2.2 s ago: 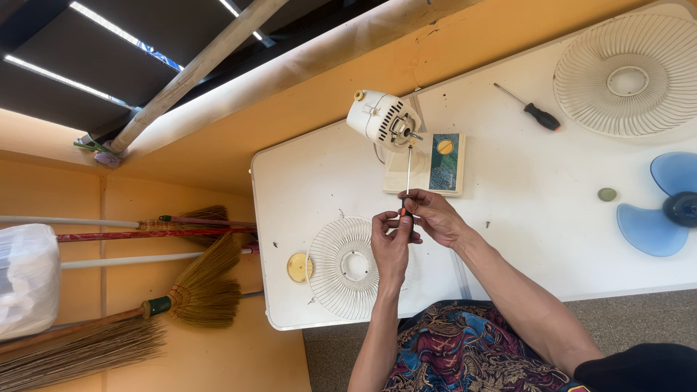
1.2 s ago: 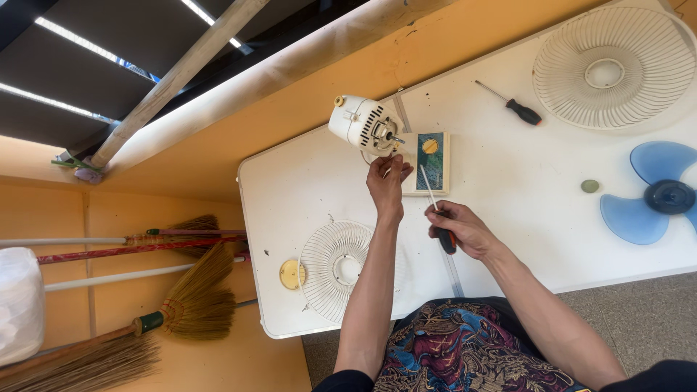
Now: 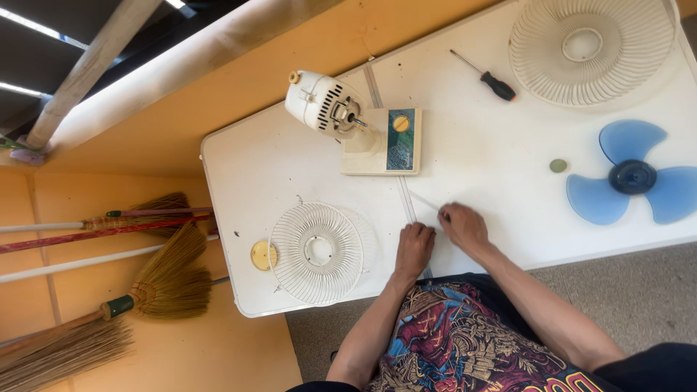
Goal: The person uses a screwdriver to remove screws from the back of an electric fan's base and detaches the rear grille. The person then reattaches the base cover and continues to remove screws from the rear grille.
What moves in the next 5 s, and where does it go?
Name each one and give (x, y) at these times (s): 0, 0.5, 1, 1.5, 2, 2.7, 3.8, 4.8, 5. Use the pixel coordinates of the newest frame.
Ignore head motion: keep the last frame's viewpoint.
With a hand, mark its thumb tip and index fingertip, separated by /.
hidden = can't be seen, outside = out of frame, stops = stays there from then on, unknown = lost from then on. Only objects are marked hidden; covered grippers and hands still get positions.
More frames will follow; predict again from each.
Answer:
long orange and black screwdriver: (438, 211) (443, 213) (483, 208) (470, 176) (435, 131) (422, 108) (486, 153) (339, 211) (320, 214)
cream fan body with motor and base: (363, 133) (363, 133) (367, 134) (396, 124) (349, 131) (332, 156) (327, 167) stops
small silver screw: hidden hidden hidden hidden (348, 168) (370, 195) (385, 194) (320, 245) (313, 249)
small silver screw: hidden hidden hidden hidden (360, 114) (354, 141) (359, 143) stops
small silver screw: hidden hidden hidden hidden (410, 60) (365, 67) (356, 75) stops
small silver screw: hidden hidden hidden hidden (349, 44) (312, 88) (307, 101) stops
left hand: (433, 235)/(432, 231) (402, 200)/(376, 192) (362, 124)/(353, 125) (357, 125)/(358, 113) (360, 149)/(382, 132) (290, 164)/(323, 154) (333, 166)/(316, 146) stops
right hand: (441, 217)/(443, 217) (441, 224)/(444, 220) (468, 208)/(466, 211) (519, 139)/(454, 140) (415, 128)/(410, 114) (399, 122)/(390, 98) (516, 139)/(561, 76) (353, 202)/(345, 178) (314, 220)/(303, 181)

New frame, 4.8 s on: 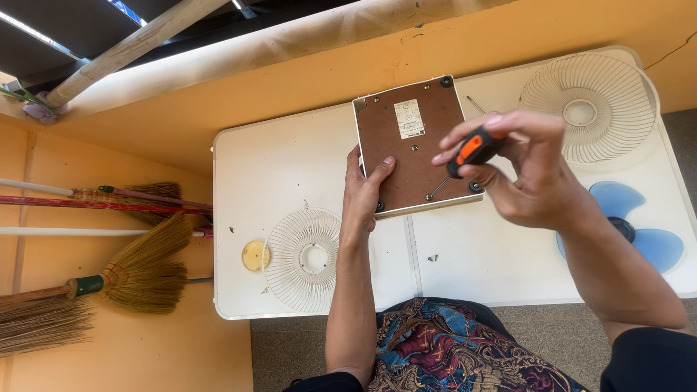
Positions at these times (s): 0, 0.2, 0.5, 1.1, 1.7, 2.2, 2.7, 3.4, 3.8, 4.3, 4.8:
long orange and black screwdriver: (457, 167) (445, 164) (437, 167) (443, 167) (447, 165) (439, 176) (435, 172) (438, 168) (441, 174) (475, 179) (504, 196)
right hand: (460, 165)/(490, 129) (423, 176)/(454, 126) (438, 164)/(434, 125) (443, 162)/(446, 122) (445, 158)/(450, 123) (418, 193)/(438, 148) (443, 164)/(435, 145) (417, 175)/(431, 136) (440, 172)/(456, 144) (477, 177)/(469, 152) (436, 194)/(434, 190)

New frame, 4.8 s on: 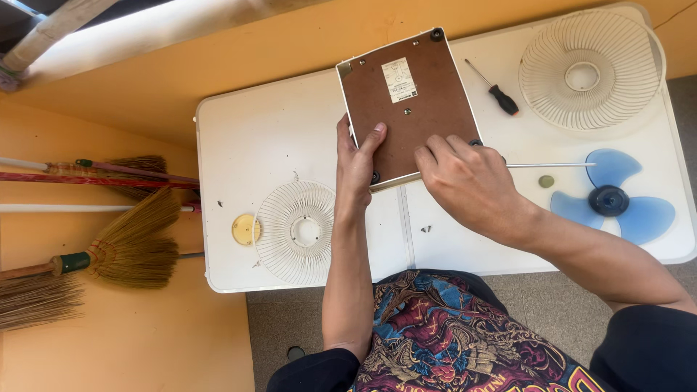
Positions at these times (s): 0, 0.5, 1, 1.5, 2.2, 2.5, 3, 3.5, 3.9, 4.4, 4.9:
long orange and black screwdriver: (510, 166) (520, 202) (509, 195) (509, 124) (460, 68) (463, 62) (436, 68) (441, 74) (428, 78) (434, 76) (430, 72)
cream fan body with motor and base: (408, 110) (409, 110) (407, 109) (407, 109) (419, 117) stops
small silver screw: (407, 111) (406, 111) (404, 111) (404, 111) (417, 118) stops
small silver screw: (415, 44) (416, 41) (415, 39) (415, 40) (429, 46) (431, 48) hidden hidden hidden hidden hidden
small silver screw: (362, 62) (362, 60) (361, 59) (361, 58) (372, 64) (375, 65) (381, 61) stops
left hand: (381, 127)/(359, 110) (380, 128)/(356, 111) (379, 126)/(353, 111) (379, 127)/(353, 110) (392, 132)/(361, 112) stops
right hand: (437, 164)/(435, 160) (462, 182)/(460, 186) (460, 187)/(463, 182) (498, 151)/(489, 123) (476, 47)/(494, 4) (477, 42)/outside (426, 59)/outside (440, 53)/outside (419, 75)/(440, 18) (415, 58)/(455, 9) (412, 56)/(439, 8)

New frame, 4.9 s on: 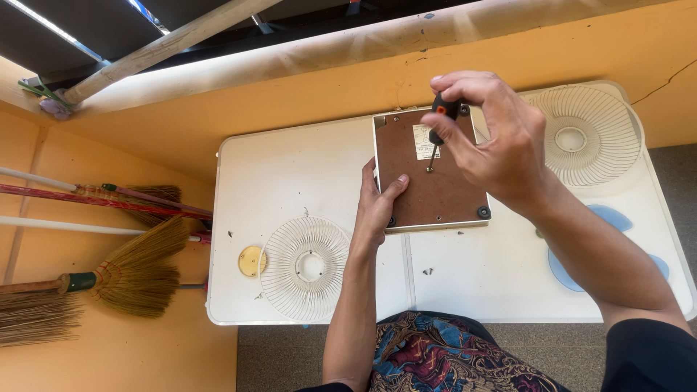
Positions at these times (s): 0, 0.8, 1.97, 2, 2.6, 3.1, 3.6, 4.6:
long orange and black screwdriver: (438, 133) (473, 123) (527, 152) (542, 152) (516, 246) (530, 157) (494, 76) (484, 76)
small silver screw: (429, 169) (428, 168) hidden hidden hidden (470, 234) stops
small silver screw: hidden hidden (431, 113) (431, 114) (428, 111) (428, 111) (444, 117) (449, 117)
small silver screw: (395, 118) (394, 118) (383, 124) (383, 124) (381, 121) (380, 121) (395, 123) (397, 125)
right hand: (424, 120)/(445, 89) (448, 127)/(455, 102) (509, 156)/(506, 148) (523, 152)/(518, 144) (475, 235)/(477, 236) (524, 156)/(532, 141) (520, 57)/(533, 27) (494, 58)/(512, 25)

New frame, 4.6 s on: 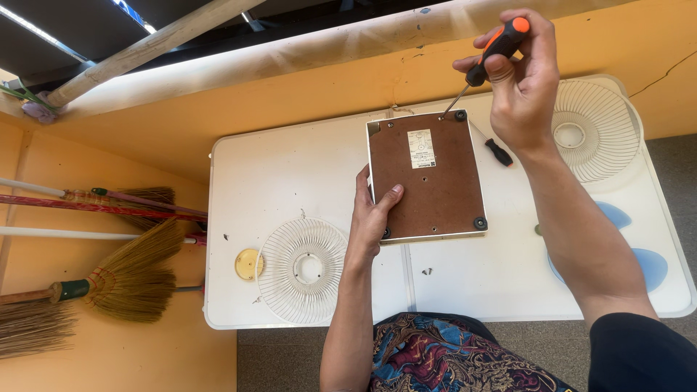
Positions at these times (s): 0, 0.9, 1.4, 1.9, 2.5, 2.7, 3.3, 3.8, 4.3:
long orange and black screwdriver: (477, 75) (475, 65) (467, 66) (456, 70) (456, 69) (452, 67) (447, 64) (453, 68) (457, 71)
small silver screw: (442, 118) (459, 122) (443, 115) stops
small silver screw: (390, 124) (405, 125) (390, 123) stops
right hand: (488, 58)/(506, 23) (452, 52)/(481, 21) (474, 35)/(489, 3) (447, 49)/(467, 13) (431, 63)/(472, 19) (434, 59)/(465, 23) (455, 43)/(458, 13) (438, 40)/(460, 9) (465, 46)/(482, 15)

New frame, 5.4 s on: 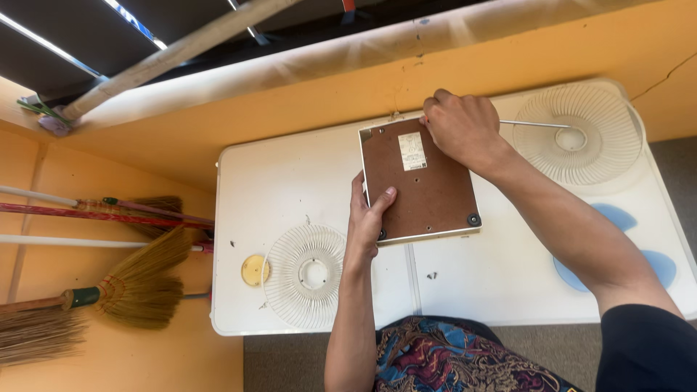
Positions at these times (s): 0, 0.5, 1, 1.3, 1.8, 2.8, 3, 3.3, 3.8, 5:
long orange and black screwdriver: (499, 122) (512, 135) (526, 232) (517, 233) (510, 167) (418, 91) (412, 89) (405, 82) (395, 92) (407, 91)
cream fan body with motor and base: (418, 180) (418, 180) (412, 178) (411, 177) (413, 178) (425, 184) (425, 183) (426, 185) (431, 187) (443, 191)
small silver screw: (381, 131) (381, 130) (374, 131) (374, 131) (376, 130) (389, 134) (387, 135) (388, 136) (394, 138) (410, 137)
left hand: (394, 190)/(369, 168) (392, 192)/(369, 169) (387, 192)/(363, 171) (387, 191)/(363, 172) (389, 191)/(363, 170) (401, 195)/(376, 173) (401, 195)/(374, 173) (401, 195)/(374, 173) (406, 197)/(380, 173) (418, 199)/(390, 171)
right hand: (425, 115)/(437, 114) (451, 119)/(451, 107) (478, 229)/(479, 225) (482, 233)/(477, 229) (500, 176)/(499, 158) (429, 77)/(439, 46) (420, 73)/(426, 40) (407, 58)/(411, 28) (389, 75)/(393, 37) (397, 76)/(400, 40)

